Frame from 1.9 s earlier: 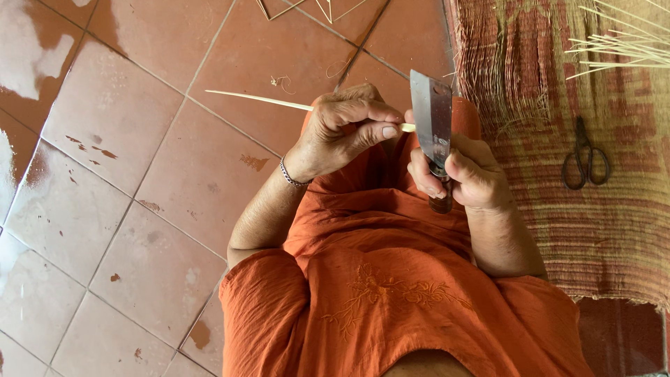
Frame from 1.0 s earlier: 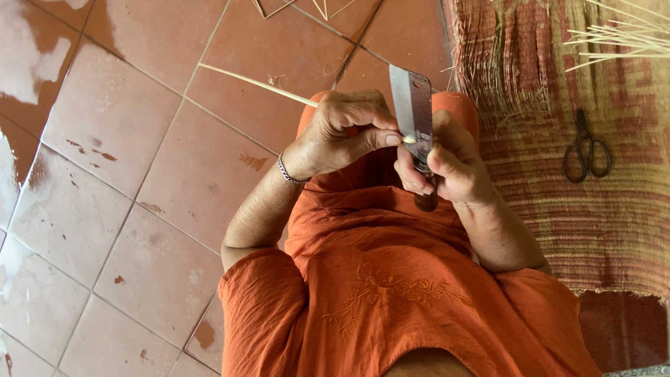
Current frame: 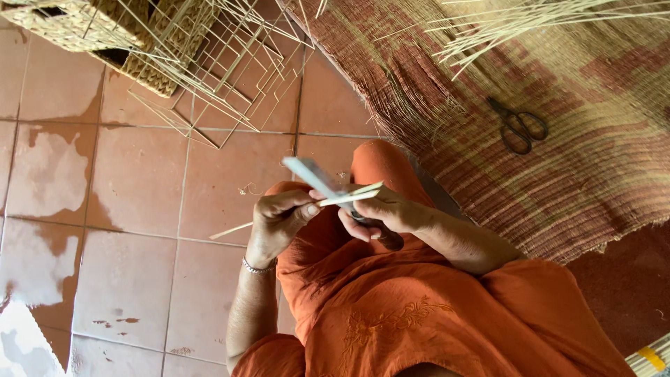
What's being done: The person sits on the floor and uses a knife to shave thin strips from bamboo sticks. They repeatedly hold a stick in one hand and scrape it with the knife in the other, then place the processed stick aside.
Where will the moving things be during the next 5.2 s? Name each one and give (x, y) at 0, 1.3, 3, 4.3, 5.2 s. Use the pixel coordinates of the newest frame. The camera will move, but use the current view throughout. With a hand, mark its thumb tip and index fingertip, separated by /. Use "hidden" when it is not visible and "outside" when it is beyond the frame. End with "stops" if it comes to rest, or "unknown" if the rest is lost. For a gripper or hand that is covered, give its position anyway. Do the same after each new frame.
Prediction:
cleaver knife with wooden handle: (343, 202) hidden (572, 48) (447, 126) (367, 160)
long bamboo strip: (298, 209) (416, 89) (379, 57) (243, 139) (267, 193)
thin split bamboo strip: hidden hidden (384, 41) (411, 94) (411, 94)
left hand: (318, 207)/(319, 200) (294, 154)/(322, 150) (351, 122)/(355, 121) (332, 126)/(334, 125) (338, 177)/(337, 168)
right hand: (359, 198)/(314, 193) (409, 90)/(393, 76) outside (468, 132)/(428, 103) (390, 169)/(347, 156)

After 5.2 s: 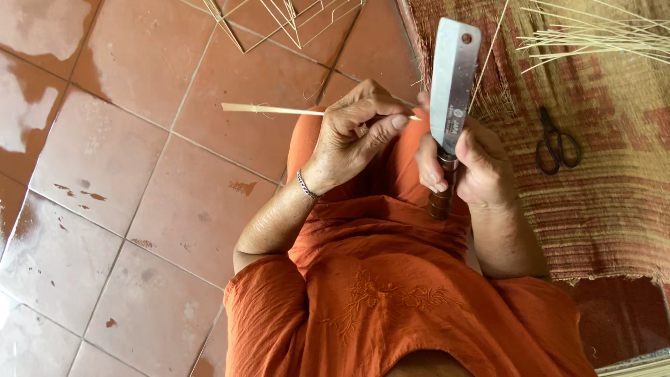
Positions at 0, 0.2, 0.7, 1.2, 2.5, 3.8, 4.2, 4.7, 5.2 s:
cleaver knife with wooden handle: (449, 115) (443, 129) (444, 143) (436, 147) (425, 137) (402, 337) (483, 351) (565, 300) (664, 172)
long bamboo strip: (319, 113) (317, 106) (323, 107) (321, 108) (319, 139) (350, 217) (419, 197) (460, 254) (429, 199)
thin bamboo shaving: hidden hidden hidden hidden hidden hidden hidden (601, 304) (619, 155)
left hand: (404, 124)/(407, 113) (405, 130)/(405, 120) (404, 141)/(403, 136) (404, 147)/(405, 141) (406, 142)/(394, 142) (391, 297)/(392, 262) (437, 291)/(442, 270) (431, 238)/(416, 216) (407, 149)/(388, 149)
right hand: (473, 134)/(424, 104) (465, 145)/(416, 114) (469, 162)/(418, 136) (459, 167)/(415, 139) (446, 149)/(410, 123) (472, 334)/(409, 299) outside/(468, 330) (607, 310)/(529, 280) outside/(620, 169)

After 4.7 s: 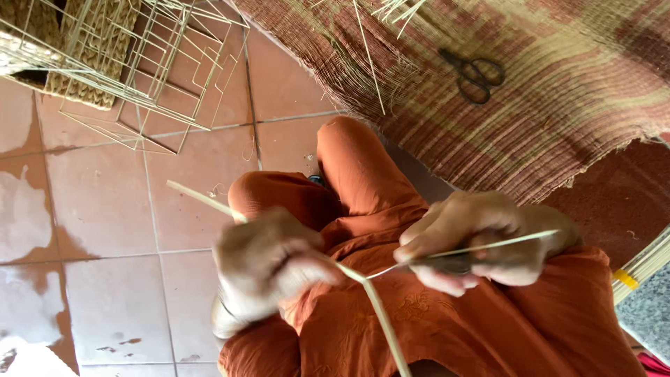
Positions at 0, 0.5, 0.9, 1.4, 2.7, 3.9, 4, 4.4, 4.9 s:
cleaver knife with wooden handle: (445, 262) (465, 107) (351, 190) (294, 170) (280, 109) (307, 64) (320, 54) (364, 45) (427, 31)
long bamboo strip: (351, 272) (333, 225) (324, 225) (345, 213) (364, 209) (366, 214) (363, 214) (362, 225) (188, 111)
thin bamboo shaving: (471, 249) (429, 113) (406, 139) (408, 133) (309, 72) (296, 69) (300, 65) hidden hidden
left hand: (327, 270)/(310, 257) (286, 200)/(277, 206) (293, 194)/(280, 196) (249, 181)/(246, 180) (263, 134)/(265, 135) (271, 138)/(273, 140) (267, 141)/(269, 142) (265, 149)/(265, 142) (238, 142)/(239, 138)
right hand: (477, 252)/(413, 261) (497, 107)/(435, 123) (388, 189)/(335, 168) (336, 181)/(312, 187) (300, 110)/(295, 126) (293, 48)/(298, 63) (306, 34)/(308, 53) unknown

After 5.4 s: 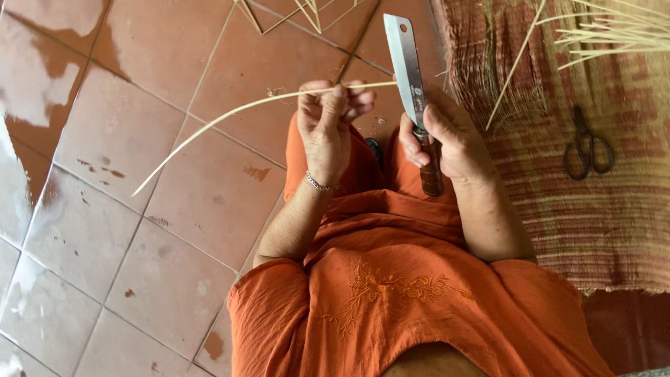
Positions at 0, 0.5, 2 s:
cleaver knife with wooden handle: (414, 103) (386, 119) (405, 128)
long bamboo strip: (251, 105) (284, 137) (288, 137)
left hand: (335, 91)/(331, 85) (358, 119)/(349, 114) (377, 135)/(375, 130)
right hand: (430, 109)/(400, 88) (408, 122)/(376, 111) (427, 134)/(381, 124)

